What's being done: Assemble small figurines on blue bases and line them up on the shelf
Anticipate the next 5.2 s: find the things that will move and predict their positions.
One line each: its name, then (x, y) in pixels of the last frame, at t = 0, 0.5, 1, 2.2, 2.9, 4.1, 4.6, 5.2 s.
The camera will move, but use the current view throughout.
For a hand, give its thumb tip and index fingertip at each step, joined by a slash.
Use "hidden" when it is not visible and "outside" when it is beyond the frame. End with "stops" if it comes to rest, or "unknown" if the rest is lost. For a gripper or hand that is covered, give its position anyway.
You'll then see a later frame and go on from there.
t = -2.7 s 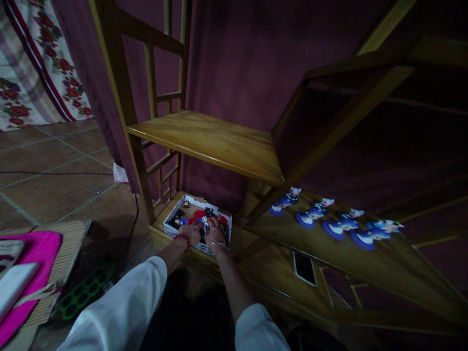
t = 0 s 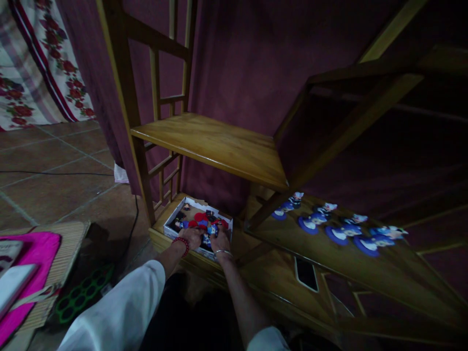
white and purple figurine on a blue base: (213, 230) (214, 230) (215, 229) (215, 229) (219, 230) (243, 287) (253, 314) outside
right hand: (215, 234)/(215, 226) (214, 231)/(216, 227) (215, 232)/(214, 227) (215, 232)/(214, 224) (217, 234)/(217, 224) (244, 291)/(243, 269) (255, 324)/(253, 289) outside/(273, 322)

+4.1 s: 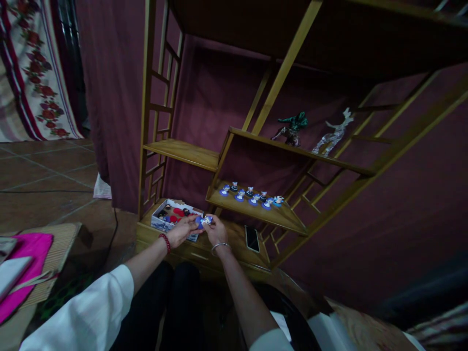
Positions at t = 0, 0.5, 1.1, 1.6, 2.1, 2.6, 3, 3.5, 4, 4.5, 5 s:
white and purple figurine on a blue base: (204, 222) (206, 222) (211, 227) (212, 227) (215, 229) (223, 228) (226, 229) (224, 231) (221, 230) stops
left hand: (201, 225)/(204, 217) (201, 224)/(204, 218) (205, 234)/(209, 226) (205, 234)/(208, 229) (208, 234)/(211, 231) (215, 232)/(218, 230) (218, 233)/(222, 230) (216, 234)/(221, 233) (211, 231)/(217, 232) stops
right hand: (204, 224)/(205, 216) (207, 225)/(207, 216) (210, 230)/(213, 219) (211, 230)/(213, 220) (215, 232)/(215, 222) (223, 232)/(221, 220) (226, 232)/(224, 220) (226, 235)/(222, 223) (223, 232)/(221, 219) (220, 230)/(217, 217) (219, 233)/(215, 221)

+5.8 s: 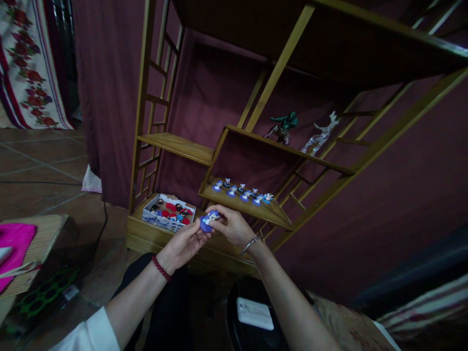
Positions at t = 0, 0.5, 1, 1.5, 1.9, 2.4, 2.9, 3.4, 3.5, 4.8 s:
white and purple figurine on a blue base: (209, 220) (211, 220) (211, 227) (217, 230) (216, 227) (213, 227) (212, 226) (211, 226) (210, 227) (207, 232)
left hand: (201, 221)/(208, 223) (204, 223)/(208, 224) (203, 230)/(208, 231) (208, 234)/(211, 232) (208, 233)/(211, 227) (206, 233)/(208, 229) (205, 233)/(207, 227) (204, 233)/(208, 226) (204, 233)/(208, 227) (201, 239)/(206, 231)
right hand: (210, 223)/(205, 213) (211, 224)/(207, 214) (212, 231)/(207, 220) (217, 231)/(216, 223) (218, 229)/(214, 217) (216, 230)/(214, 219) (215, 229)/(212, 219) (213, 229)/(211, 219) (213, 229)/(211, 219) (209, 234)/(204, 227)

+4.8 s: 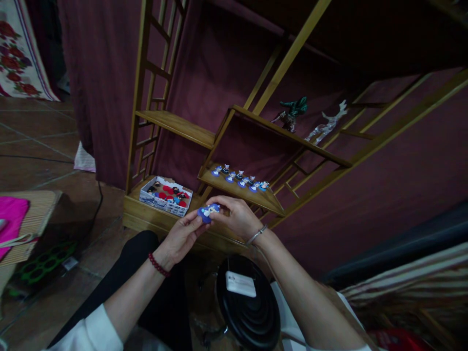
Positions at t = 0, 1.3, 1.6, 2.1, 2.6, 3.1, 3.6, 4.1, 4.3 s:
white and purple figurine on a blue base: (208, 212) (203, 213) (203, 215) (210, 219) (229, 205) (244, 202) (252, 198) stops
left hand: (203, 218)/(208, 211) (202, 224)/(200, 211) (201, 224)/(202, 213) (206, 225)/(209, 216) (229, 211)/(231, 206) (246, 208)/(247, 204) (253, 203)/(256, 199) stops
right hand: (211, 214)/(206, 207) (204, 215)/(205, 211) (203, 217)/(201, 211) (211, 218)/(204, 210) (231, 209)/(228, 197) (245, 204)/(242, 195) (252, 201)/(250, 188) stops

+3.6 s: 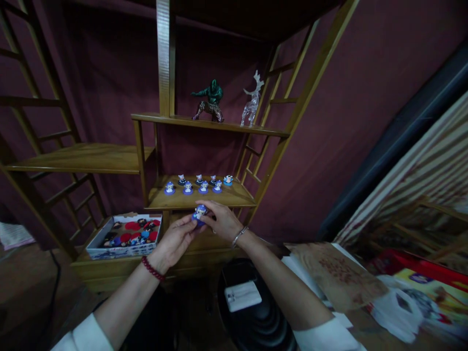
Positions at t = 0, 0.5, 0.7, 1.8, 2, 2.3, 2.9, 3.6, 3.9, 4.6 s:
white and purple figurine on a blue base: (199, 214) (201, 212) (201, 212) (201, 215) (203, 212) (205, 211) (211, 211) (223, 207) (230, 200) (221, 197)
left hand: (200, 221)/(203, 214) (202, 218)/(205, 213) (201, 219)/(205, 212) (203, 224)/(207, 217) (204, 220)/(208, 212) (207, 220)/(210, 212) (212, 219)/(215, 211) (223, 217)/(226, 208) unknown
right hand: (202, 218)/(194, 203) (203, 214)/(198, 203) (202, 215)/(196, 203) (202, 218)/(197, 204) (202, 215)/(199, 201) (207, 215)/(205, 201) (211, 214)/(209, 208) (223, 209)/(221, 205) (229, 201)/(229, 197) (221, 199)/(220, 196)

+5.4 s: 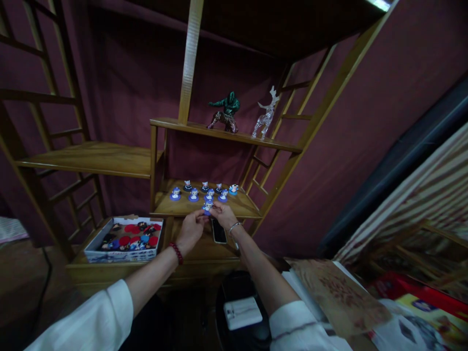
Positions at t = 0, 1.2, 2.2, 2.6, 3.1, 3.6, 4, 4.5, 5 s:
white and purple figurine on a blue base: (208, 208) (178, 200) stops
left hand: (205, 221)/(209, 212) (174, 212)/(177, 207) (163, 214)/(168, 205) (164, 213)/(174, 203) (169, 218)/(177, 206) stops
right hand: (207, 210)/(205, 206) (177, 203)/(178, 204) (179, 203)/(175, 197) (182, 187)/(178, 182) (174, 194)/(167, 190) (174, 192)/(170, 192) (173, 191)/(169, 190) (172, 193)/(168, 190) (188, 190)/(182, 185)

